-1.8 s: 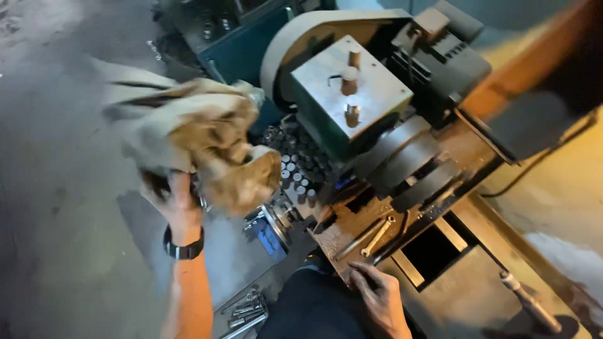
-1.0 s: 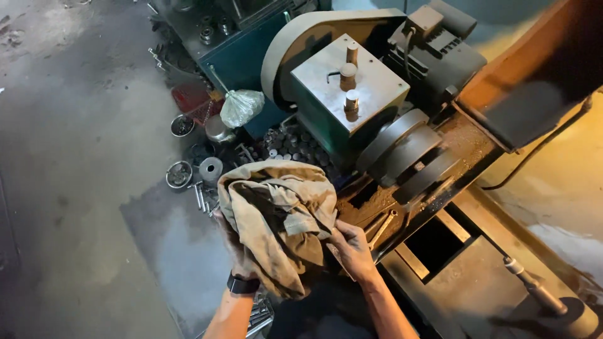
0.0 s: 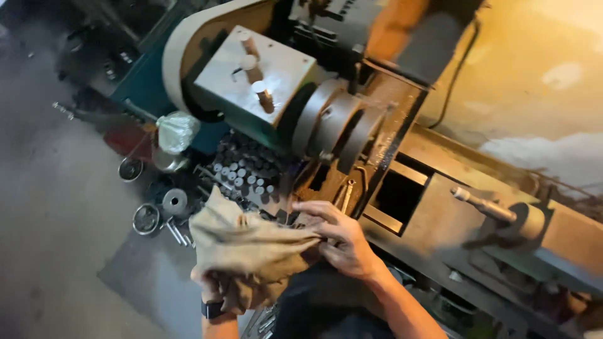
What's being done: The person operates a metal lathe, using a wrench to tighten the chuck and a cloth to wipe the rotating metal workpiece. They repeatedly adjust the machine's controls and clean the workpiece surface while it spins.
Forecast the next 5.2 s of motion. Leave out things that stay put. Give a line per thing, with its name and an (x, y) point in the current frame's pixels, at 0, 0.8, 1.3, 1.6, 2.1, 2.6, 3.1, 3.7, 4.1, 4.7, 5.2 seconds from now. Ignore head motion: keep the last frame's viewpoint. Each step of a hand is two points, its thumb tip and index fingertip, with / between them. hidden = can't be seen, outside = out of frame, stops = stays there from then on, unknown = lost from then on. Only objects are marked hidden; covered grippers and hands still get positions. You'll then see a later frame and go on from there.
dirty beige cloth: (250, 250) (394, 215) (383, 184) (379, 194) (377, 196) (380, 193) (381, 196) (379, 189) (324, 209) (276, 214) (197, 195)
round steel lathe chuck: (339, 127) (339, 127) (350, 115) (350, 111) (350, 111) (343, 113) (354, 110) (344, 116) stops
left hand: (210, 253)/(216, 236) (420, 178)/(424, 159) (353, 72)/(338, 66) (302, 168)/(289, 154) (316, 197)/(318, 183) (368, 58)/(362, 44) (343, 100)/(332, 84) (334, 228)/(332, 213) (320, 246)/(321, 244) (270, 234)/(269, 216) (193, 220)/(195, 200)
right hand: (309, 243)/(303, 233) (419, 184)/(425, 173) (391, 164)/(424, 124) (391, 159)/(400, 131) (387, 157)/(392, 136) (406, 163)/(412, 145) (391, 160)/(404, 132) (406, 162)/(402, 157) (345, 198)/(332, 177) (302, 236)/(280, 226) (286, 181)/(281, 162)

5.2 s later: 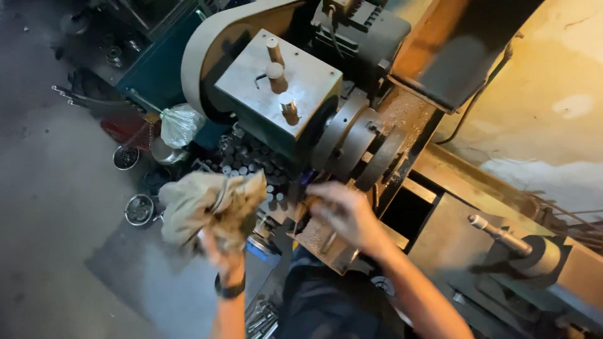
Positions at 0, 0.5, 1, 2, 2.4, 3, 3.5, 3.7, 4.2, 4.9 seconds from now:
dirty beige cloth: (209, 207) (259, 170) stops
shiny splined metal workpiece: (287, 105) (286, 104) (310, 192) (398, 183) (404, 177) (412, 174) (412, 169) stops
left hand: (208, 237)/(210, 215) (268, 181)/(252, 163) (310, 203)/(306, 179) (383, 114)/(386, 102) (387, 114)/(391, 102) (386, 115)/(395, 104) (383, 120)/(393, 106) (381, 119)/(389, 106) (378, 116)/(385, 104) (371, 114)/(369, 86)
right hand: (314, 211)/(309, 191) (275, 106)/(279, 71) (313, 194)/(315, 182) (409, 190)/(416, 180) (412, 182)/(421, 171) (413, 180)/(423, 167) (459, 151)/(441, 139) (452, 138)/(420, 126) (455, 137)/(412, 131) (435, 167)/(427, 160)

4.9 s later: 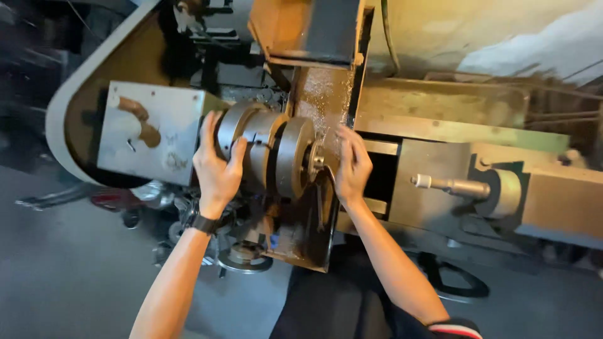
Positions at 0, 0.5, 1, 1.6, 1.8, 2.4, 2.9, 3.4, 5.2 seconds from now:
round steel lathe chuck: (268, 151) (262, 153) (266, 153) (252, 153) (248, 148) (280, 129) (281, 130) (279, 127) (247, 151)
long dark metal wrench: hidden (305, 217) (305, 217) (312, 233) (290, 257) (306, 214) (291, 213) (301, 243) (300, 220)
left hand: (238, 138)/(216, 111) (231, 141)/(208, 120) (233, 145)/(209, 121) (221, 177)/(187, 155) (298, 173)/(303, 151) (328, 154)/(332, 142) (340, 153)/(335, 143) (344, 146)/(344, 143) unknown
right hand: (347, 141)/(339, 134) (330, 245)/(331, 227) (316, 247)/(326, 238) (316, 244)/(309, 245) (297, 279)/(281, 267) (308, 225)/(302, 217) (288, 222)/(285, 210) (321, 276)/(313, 279) (423, 262)/(428, 255)

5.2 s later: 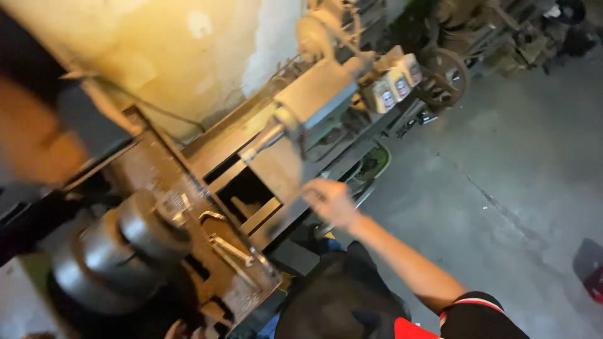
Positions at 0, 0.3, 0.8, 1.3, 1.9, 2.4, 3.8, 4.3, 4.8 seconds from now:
small pointed hand scraper: hidden hidden hidden hidden (371, 186) (277, 222) (207, 225) (216, 196) (196, 204)
right hand: (306, 200)/(304, 193) (376, 115)/(400, 89) (374, 109)/(396, 84) (341, 121)/(339, 110) (375, 179)/(367, 172) (292, 223)/(284, 220) (229, 239)/(220, 233) (237, 197)/(231, 203) (218, 198)/(209, 197)

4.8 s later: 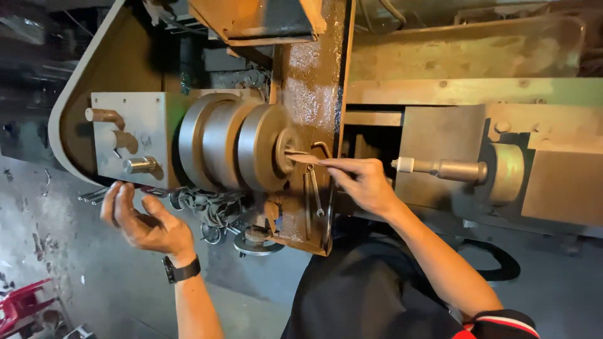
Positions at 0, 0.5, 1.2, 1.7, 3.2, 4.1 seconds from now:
small pointed hand scraper: (307, 159) (293, 155) (296, 161) (293, 157) (296, 158) (299, 156)
left hand: (146, 195)/(127, 186) (143, 183)/(103, 175) (151, 169)/(114, 163) (152, 162)/(115, 154) (154, 158)/(125, 151) (155, 156)/(124, 147)
right hand: (331, 171)/(324, 160) (301, 171)/(298, 160) (303, 170)/(289, 165) (301, 170)/(278, 151) (299, 169)/(294, 171) (304, 167)/(288, 156)

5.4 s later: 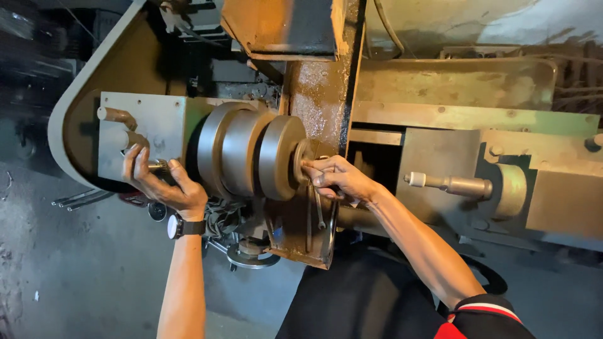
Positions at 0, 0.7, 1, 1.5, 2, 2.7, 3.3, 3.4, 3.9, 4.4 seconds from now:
right hand: (316, 181)/(299, 172) (313, 182)/(318, 183) (313, 182)/(310, 182) (316, 181)/(307, 175) (316, 182)/(297, 165) (315, 182)/(326, 180) (315, 180)/(315, 179) (317, 180)/(309, 179) (316, 182)/(326, 179) (316, 181)/(317, 181)

